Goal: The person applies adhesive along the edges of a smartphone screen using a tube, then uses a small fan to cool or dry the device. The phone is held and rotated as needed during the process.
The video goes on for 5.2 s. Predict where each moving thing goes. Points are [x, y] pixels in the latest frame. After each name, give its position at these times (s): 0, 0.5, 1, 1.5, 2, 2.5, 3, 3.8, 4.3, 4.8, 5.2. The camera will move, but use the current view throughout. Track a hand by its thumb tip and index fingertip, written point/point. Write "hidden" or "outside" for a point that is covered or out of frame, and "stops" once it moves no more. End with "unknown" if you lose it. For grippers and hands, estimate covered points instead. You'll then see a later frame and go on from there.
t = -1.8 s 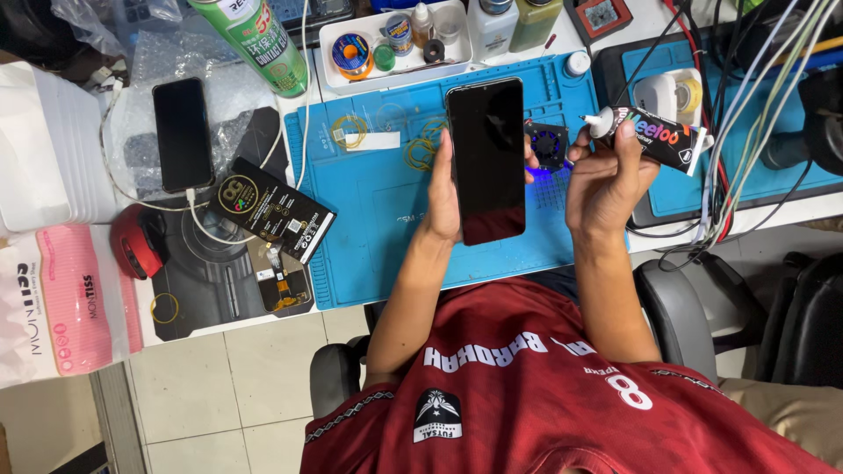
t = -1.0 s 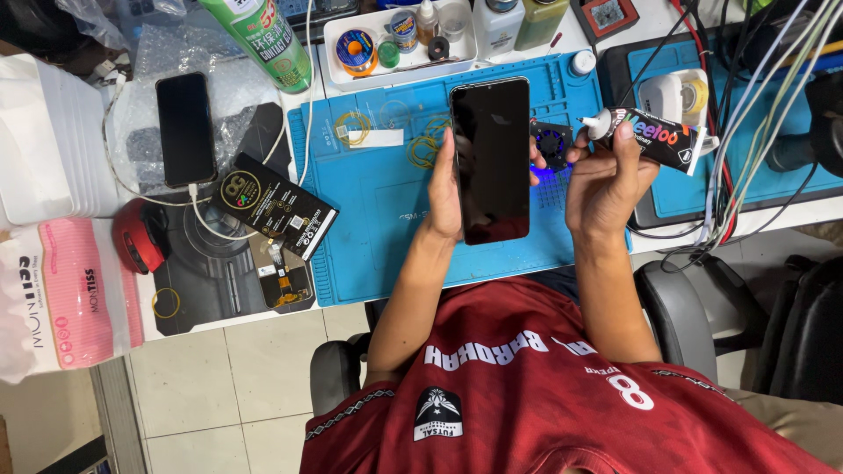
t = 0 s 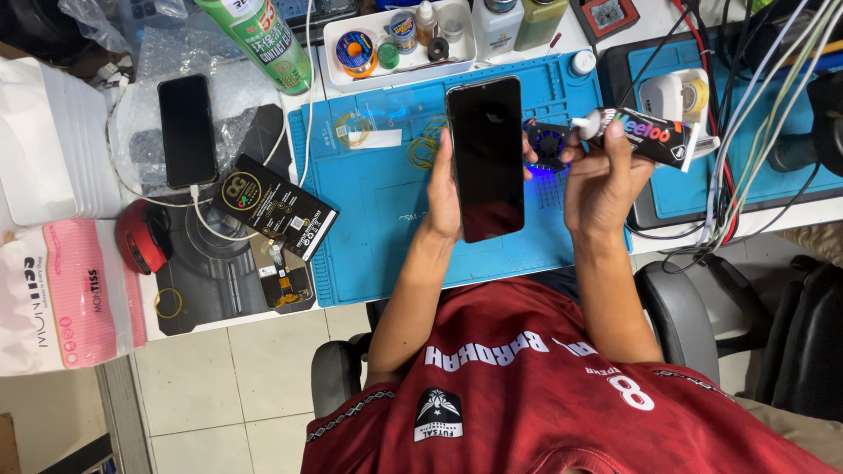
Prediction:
black Infinix smartphone: [487, 159] [496, 163] [495, 166] [496, 166] stops
black adhesive tube: [643, 136] [570, 148] [557, 137] [555, 135] [554, 137] [552, 140] [554, 143] [552, 149] stops
left hand: [439, 128]/[515, 125] [463, 146]/[501, 118] [460, 146]/[498, 114] [459, 146]/[506, 132] [460, 146]/[506, 133] [459, 149]/[509, 142] [461, 149]/[514, 149] [461, 149]/[512, 141] [461, 146]/[513, 137] [461, 148]/[515, 140] [461, 146]/[517, 150]
right hand: [618, 123]/[607, 120] [510, 132]/[531, 115] [500, 122]/[515, 111] [498, 123]/[513, 112] [499, 125]/[513, 116] [501, 124]/[514, 116] [503, 127]/[514, 120] [502, 136]/[511, 123] [504, 143]/[511, 129] [511, 144]/[510, 133] [513, 147]/[511, 134]

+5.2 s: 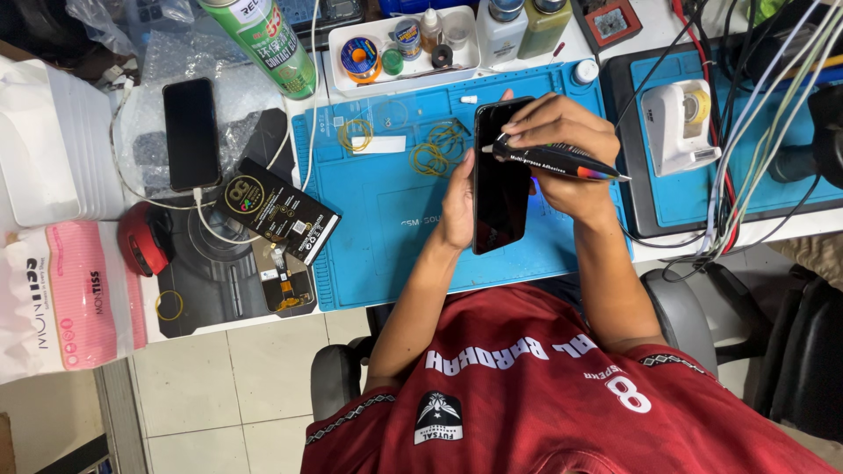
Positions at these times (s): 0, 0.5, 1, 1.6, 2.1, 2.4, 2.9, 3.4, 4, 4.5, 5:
black Infinix smartphone: [502, 176] [501, 176] [502, 176] [496, 169] [490, 167] stops
black adhesive tube: [555, 161] [553, 162] [551, 167] [625, 122] [648, 129] [656, 126] [535, 222] [505, 222] stops
left hand: [465, 150]/[520, 155] [466, 150]/[520, 159] [466, 151]/[514, 142] [454, 138]/[516, 129] [445, 136]/[512, 122] [445, 135]/[518, 131] [438, 138]/[511, 131] [438, 139]/[510, 133] [441, 142]/[509, 134] [443, 144]/[507, 141] [443, 145]/[506, 140]
right hand: [518, 152]/[516, 139] [516, 154]/[512, 141] [512, 162]/[510, 150] [603, 116]/[592, 109] [649, 125]/[633, 123] [669, 123]/[648, 122] [505, 203]/[522, 192] [476, 196]/[492, 192] stops

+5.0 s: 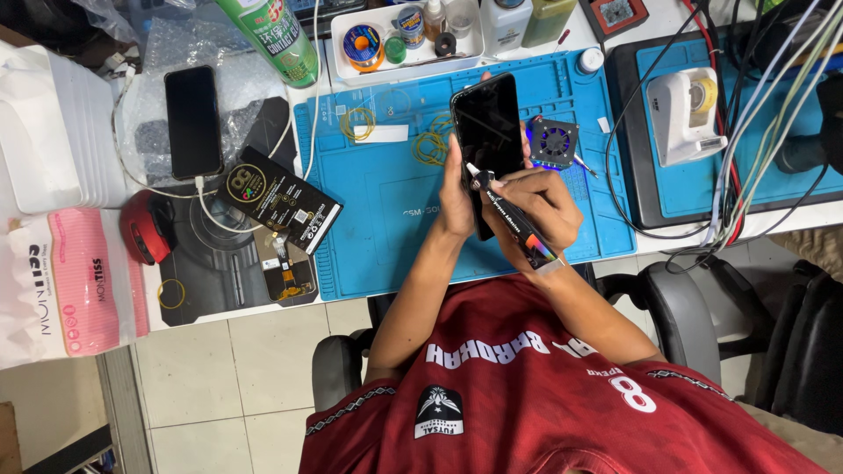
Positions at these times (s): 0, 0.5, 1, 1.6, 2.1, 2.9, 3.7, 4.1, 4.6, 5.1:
black adhesive tube: [514, 219] [516, 223] [516, 223] [518, 225] [528, 260] [508, 226] [506, 229] stops
left hand: [447, 136]/[511, 132] [443, 134]/[515, 132] [444, 135]/[511, 129] [445, 136]/[511, 131] [432, 132]/[512, 118] [433, 135]/[505, 118] [430, 136]/[501, 117] stops
right hand: [484, 194]/[498, 186] [484, 195]/[500, 189] [484, 196]/[502, 193] [484, 199]/[501, 193] [498, 225]/[522, 221] [482, 198]/[494, 184] [484, 207]/[490, 189] [482, 208]/[489, 190] [480, 208]/[487, 192] [480, 213]/[489, 198]

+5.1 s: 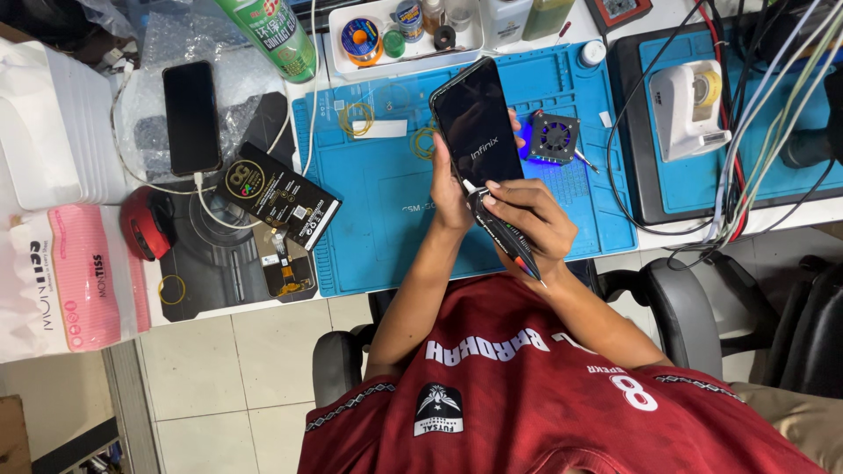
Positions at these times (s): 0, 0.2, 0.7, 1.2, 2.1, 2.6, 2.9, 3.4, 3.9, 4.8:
black adhesive tube: [504, 233] [507, 238] [562, 216] [548, 166] [536, 164] [535, 166] [536, 163] [538, 162] [540, 163] [536, 172]
left hand: [426, 133]/[499, 109] [426, 133]/[500, 112] [431, 118]/[505, 111] [454, 119]/[491, 121] stops
right hand: [481, 211]/[490, 196] [485, 220]/[492, 201] [515, 194]/[529, 183] [508, 172]/[507, 157] [500, 167]/[497, 152] [501, 170]/[497, 154] [502, 169]/[498, 151] [501, 165]/[499, 149] [501, 163]/[502, 146] [506, 176]/[498, 161]

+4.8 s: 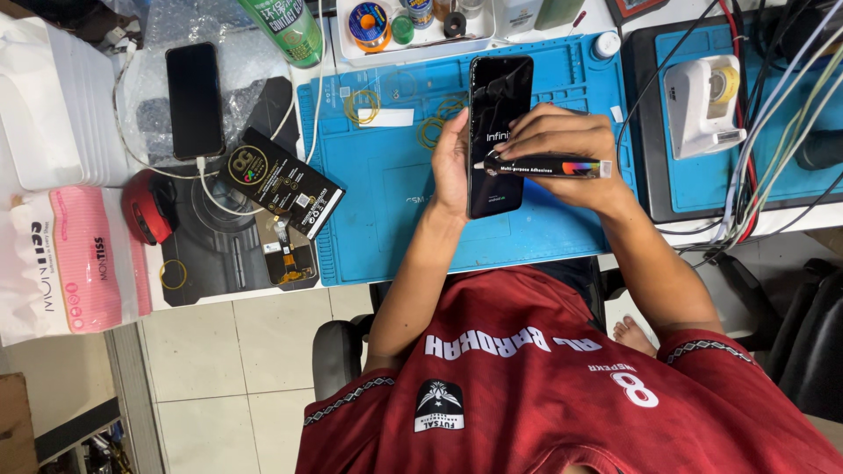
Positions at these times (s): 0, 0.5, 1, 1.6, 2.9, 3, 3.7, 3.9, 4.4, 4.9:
black adhesive tube: [543, 166] [542, 173] [542, 172] [540, 176] [536, 186] [535, 190] [531, 198] [531, 198] [531, 202] [531, 206]
right hand: [511, 169]/[505, 153] [518, 175]/[505, 160] [522, 175]/[507, 158] [521, 177]/[504, 162] [517, 193]/[501, 176] [515, 194]/[501, 180] [513, 202]/[499, 188] [517, 207]/[499, 190] [525, 215]/[500, 193] [530, 222]/[500, 197]

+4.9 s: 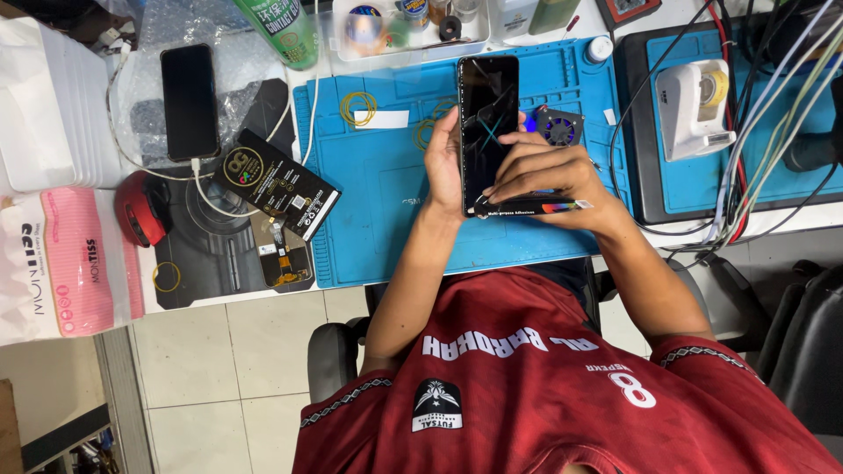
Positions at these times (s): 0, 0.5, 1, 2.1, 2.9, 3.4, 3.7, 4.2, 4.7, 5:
black Infinix smartphone: [489, 136] [488, 134] [474, 114] [432, 107] [432, 107] [435, 107] stops
black adhesive tube: [528, 207] [528, 206] [592, 170] [516, 230] [519, 228] [521, 227] [523, 224] [528, 222] [533, 217] [535, 216]
left hand: [452, 108]/[507, 105] [450, 109]/[502, 101] [423, 101]/[492, 80] [385, 112]/[436, 72] [385, 112]/[433, 72] [388, 112]/[438, 74] [388, 111]/[440, 74] stops
right hand: [527, 222]/[497, 198] [526, 224]/[496, 199] [550, 176]/[558, 150] [485, 204]/[496, 197] [488, 201]/[500, 194] [492, 198]/[503, 191] [496, 198]/[505, 189] [500, 195]/[510, 186] [505, 192]/[515, 183] [507, 189]/[518, 182]

